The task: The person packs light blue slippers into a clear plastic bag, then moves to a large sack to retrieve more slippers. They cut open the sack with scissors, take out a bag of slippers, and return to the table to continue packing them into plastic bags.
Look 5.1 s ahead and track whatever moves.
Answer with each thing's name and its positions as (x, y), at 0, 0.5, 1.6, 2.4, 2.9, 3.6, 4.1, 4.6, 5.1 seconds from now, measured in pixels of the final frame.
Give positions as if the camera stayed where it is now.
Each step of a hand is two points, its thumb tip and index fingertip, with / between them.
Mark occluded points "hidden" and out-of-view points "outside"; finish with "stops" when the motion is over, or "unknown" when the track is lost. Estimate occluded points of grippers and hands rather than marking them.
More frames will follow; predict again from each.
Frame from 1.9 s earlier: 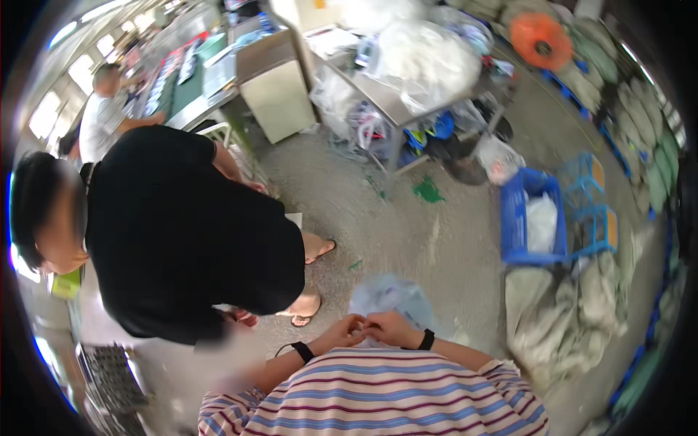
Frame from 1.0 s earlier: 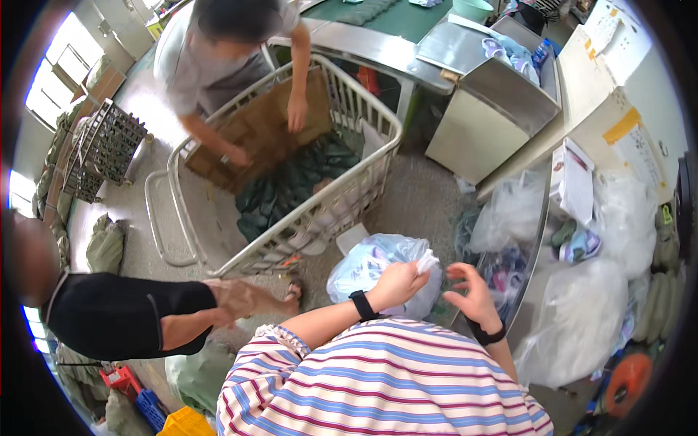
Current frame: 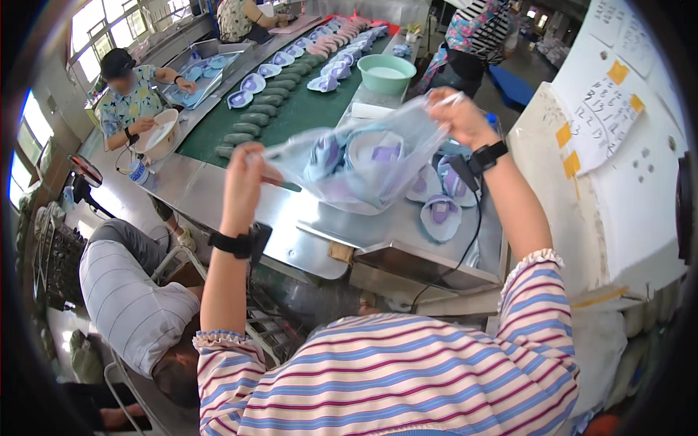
clear plastic bag of shoe uppers: (358, 163) (372, 142) (351, 138) (351, 138) (351, 138) (351, 138) (351, 138) (377, 119) (348, 148)
stack of light blue shoe uppers: hidden hidden (372, 127) (383, 143) (380, 156) (374, 148) (444, 87) (441, 131) (437, 126)
light blue shoe upper: hidden hidden (367, 113) (364, 121) (327, 92) (356, 90) (352, 74) (368, 128) (368, 128)
left hand: (262, 157)/(266, 150) (358, 163)/(358, 150) (362, 96)/(360, 83) (351, 123)/(345, 114) (312, 94)/(310, 91) (321, 84)/(339, 84) (330, 72)/(339, 75) (366, 125)/(371, 119) (324, 179)/(314, 154)
right hand: (433, 110)/(430, 98) (430, 157)/(417, 137) (390, 109)/(383, 106) (399, 143)/(398, 122) (404, 178)/(400, 168) (413, 175)/(417, 165) (466, 93)/(462, 90) (453, 131)/(455, 125) (343, 182)/(341, 152)

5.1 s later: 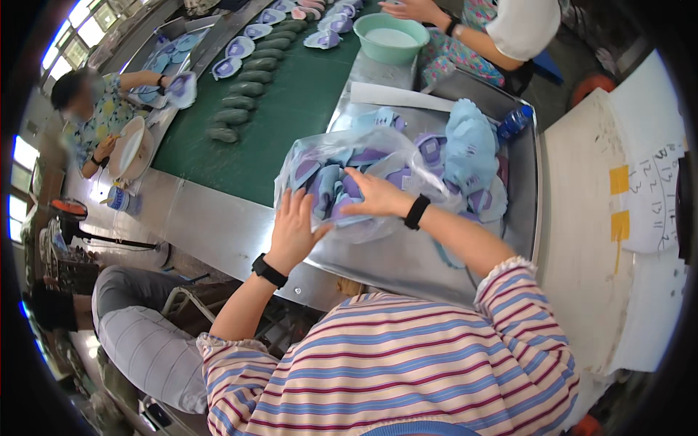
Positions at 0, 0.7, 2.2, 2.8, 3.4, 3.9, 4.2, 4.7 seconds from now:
clear plastic bag of shoe uppers: (354, 185) (361, 240) (372, 235) (372, 235) (372, 235) (372, 235) (365, 222) (393, 225)
small stack of light blue shoe uppers: hidden hidden (320, 215) (286, 149) (292, 103) (363, 129) stops
stack of light blue shoe uppers: hidden hidden (390, 164) (416, 114) (435, 123) (418, 138) stops
left hand: (326, 223)/(308, 192) (334, 263)/(324, 233) (305, 252)/(306, 217) (287, 199)/(280, 161) (258, 128)/(275, 114) (343, 149)/(335, 137) (332, 142)/(340, 140) (368, 227)/(364, 195)
right hand: (350, 221)/(344, 175) (373, 259)/(375, 242) (426, 195)/(420, 178) (436, 158)/(434, 136) (420, 116)/(390, 107) (402, 133)/(403, 116) (363, 256)/(350, 256) (424, 198)/(423, 173)

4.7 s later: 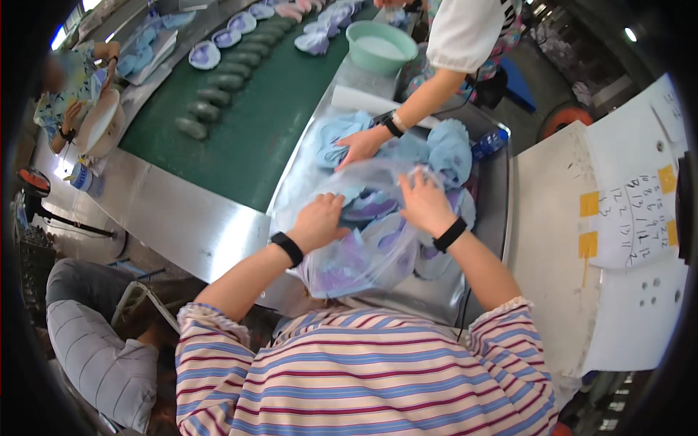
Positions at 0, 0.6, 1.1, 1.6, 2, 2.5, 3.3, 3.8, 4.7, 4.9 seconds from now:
clear plastic bag of shoe uppers: (365, 231) (360, 242) (345, 255) (345, 255) (345, 255) (345, 255) (344, 235) (367, 237) (387, 276) (387, 276)
stack of light blue shoe uppers: hidden (325, 189) (356, 151) (380, 171) (319, 167) (324, 172) (193, 67) stops
stack of light blue shoe uppers: hidden hidden hidden hidden hidden hidden (351, 225) (362, 229) (341, 206) (355, 197)
left hand: (342, 231)/(342, 198) (309, 187)/(307, 158) (334, 195)/(347, 167) (246, 155)/(238, 164) (323, 120)/(335, 116) (304, 148)/(300, 147) (345, 264)/(352, 248) (335, 293)/(356, 255) (329, 246)/(349, 249) (350, 265)/(366, 269)
right hand: (402, 207)/(404, 181) (396, 218)/(390, 211) (390, 159)/(379, 144) (415, 171)/(402, 160) (364, 154)/(350, 148) (349, 158)/(349, 150) (372, 223)/(366, 207) (390, 265)/(378, 230) (401, 251)/(384, 216) (387, 210)/(390, 179)

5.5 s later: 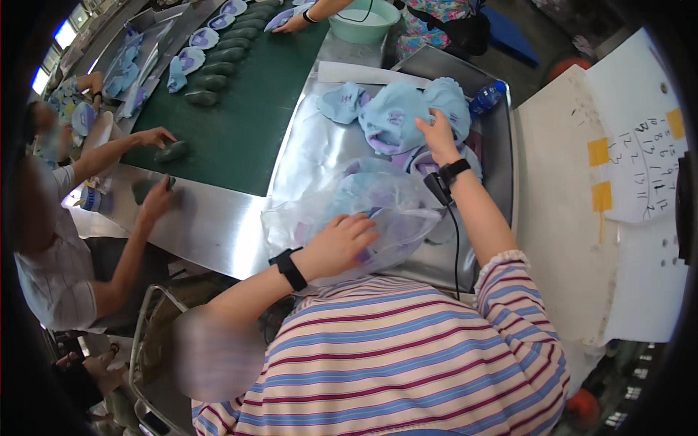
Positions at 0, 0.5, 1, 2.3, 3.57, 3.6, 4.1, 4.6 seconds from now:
clear plastic bag of shoe uppers: (354, 218) (371, 205) (374, 208) (353, 216) (348, 237) stops
light blue shoe upper: hidden hidden (377, 212) (154, 151) (145, 139) stops
light blue shoe upper: hidden hidden hidden hidden (336, 146) (336, 139) (314, 125) (267, 122)
small stack of light blue shoe uppers: hidden hidden hidden hidden (361, 168) (361, 165) (340, 197) (337, 185)
left hand: (362, 256)/(376, 239) (359, 243)/(375, 225) (354, 242)/(364, 225) (151, 162)/(156, 155) (319, 187)/(339, 169) (323, 190)/(335, 167) (306, 204)/(293, 147) (288, 180)/(274, 141)
right hand: (416, 119)/(422, 108) (410, 189)/(417, 172) (440, 227)/(436, 208) (389, 212)/(373, 191) (389, 171)/(404, 138) (387, 169)/(405, 136) (369, 184)/(367, 147) (383, 163)/(355, 153)

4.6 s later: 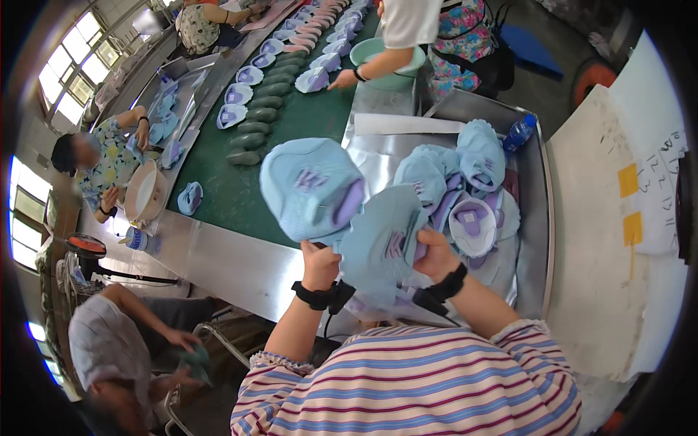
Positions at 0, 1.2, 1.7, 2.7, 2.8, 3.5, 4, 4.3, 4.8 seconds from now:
clear plastic bag of shoe uppers: (387, 305) (387, 305) (387, 305) (386, 272) (373, 267) (388, 255) (386, 273) (386, 272) (391, 280)
light blue shoe upper: (313, 187) (299, 171) (338, 189) (189, 171) (189, 171) (189, 171) (189, 171) hidden hidden
small stack of light blue shoe uppers: (382, 242) (369, 202) (420, 190) (324, 192) stops
light blue shoe upper: hidden hidden hidden hidden hidden (378, 259) (377, 285) (380, 286) (430, 241)
left hand: (336, 247)/(321, 208) (332, 183)/(326, 171) (354, 203)/(342, 201) (248, 162)/(261, 152) (385, 274)/(392, 270) (368, 299)/(369, 282) (351, 292)/(348, 278) (373, 288)/(367, 259) (350, 244)/(343, 231)
right hand: (424, 229)/(398, 217) (389, 185)/(393, 177) (438, 188)/(438, 182) (404, 264)/(397, 243) (387, 251)/(380, 230) (400, 252)/(395, 240) (403, 300)/(408, 281) (403, 307)/(407, 287) (452, 239)/(434, 229)

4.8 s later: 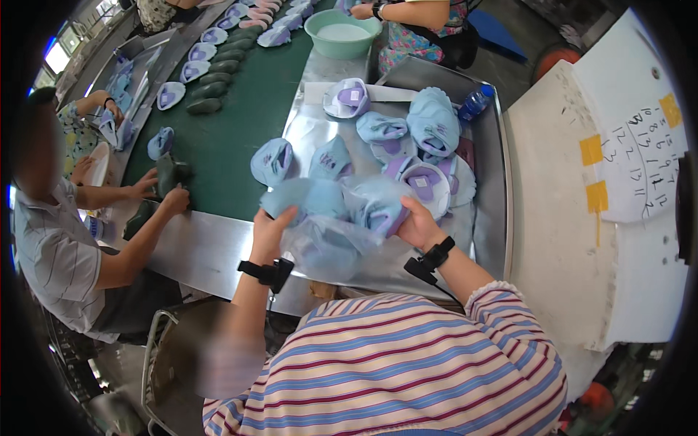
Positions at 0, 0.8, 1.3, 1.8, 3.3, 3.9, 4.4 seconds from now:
clear plastic bag of shoe uppers: (344, 242) (344, 242) (344, 242) (344, 242) (344, 242) (314, 219) (302, 222)
light blue shoe upper: (305, 201) (286, 196) (287, 175) (265, 178) (226, 171) (130, 172) (136, 194)
light blue shoe upper: (378, 205) (378, 186) (358, 166) (298, 191) (236, 168) (123, 159) (119, 139)
left hand: (295, 209)/(288, 198) (266, 193)/(265, 191) (284, 175)/(266, 149) (272, 176)/(256, 165) (248, 197)/(233, 181) (125, 175)/(118, 181) (327, 237)/(330, 231)
right hand: (403, 202)/(383, 193) (423, 189)/(416, 182) (400, 160)/(386, 155) (344, 152)/(341, 146) (282, 178)/(301, 137) (352, 237)/(344, 221) (307, 278)/(301, 262)

